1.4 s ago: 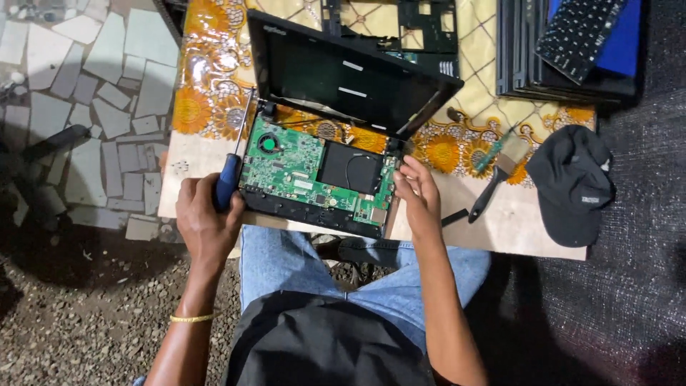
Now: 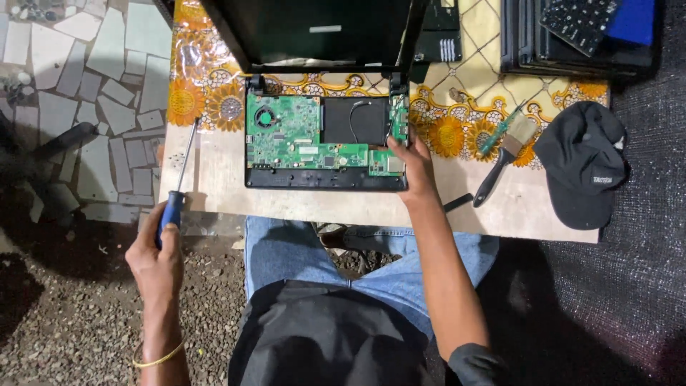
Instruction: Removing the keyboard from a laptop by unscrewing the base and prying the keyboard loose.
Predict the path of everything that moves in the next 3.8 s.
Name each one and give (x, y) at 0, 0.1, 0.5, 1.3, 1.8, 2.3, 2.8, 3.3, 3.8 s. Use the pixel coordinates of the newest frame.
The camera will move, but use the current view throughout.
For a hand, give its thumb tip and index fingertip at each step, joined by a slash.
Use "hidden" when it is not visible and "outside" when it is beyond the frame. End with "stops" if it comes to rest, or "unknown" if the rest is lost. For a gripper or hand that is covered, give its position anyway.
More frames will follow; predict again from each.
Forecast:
blue-handled screwdriver: (176, 195) (179, 194) (128, 193) (249, 190) (290, 193) (265, 219) (263, 218) (269, 217) (250, 217)
left hand: (169, 227)/(169, 204) (174, 227)/(173, 204) (109, 219)/(107, 220) (204, 176)/(207, 186) (292, 189)/(277, 183) (232, 221)/(238, 224) (236, 220)/(235, 221) (242, 220)/(240, 221) (215, 220)/(214, 225)
right hand: (389, 140)/(397, 125) (387, 142)/(393, 122) (408, 156)/(405, 142) (370, 186)/(381, 159) (351, 194)/(367, 161) (345, 183)/(359, 157) (348, 190)/(360, 158) (345, 189)/(364, 154) (362, 194)/(368, 168)

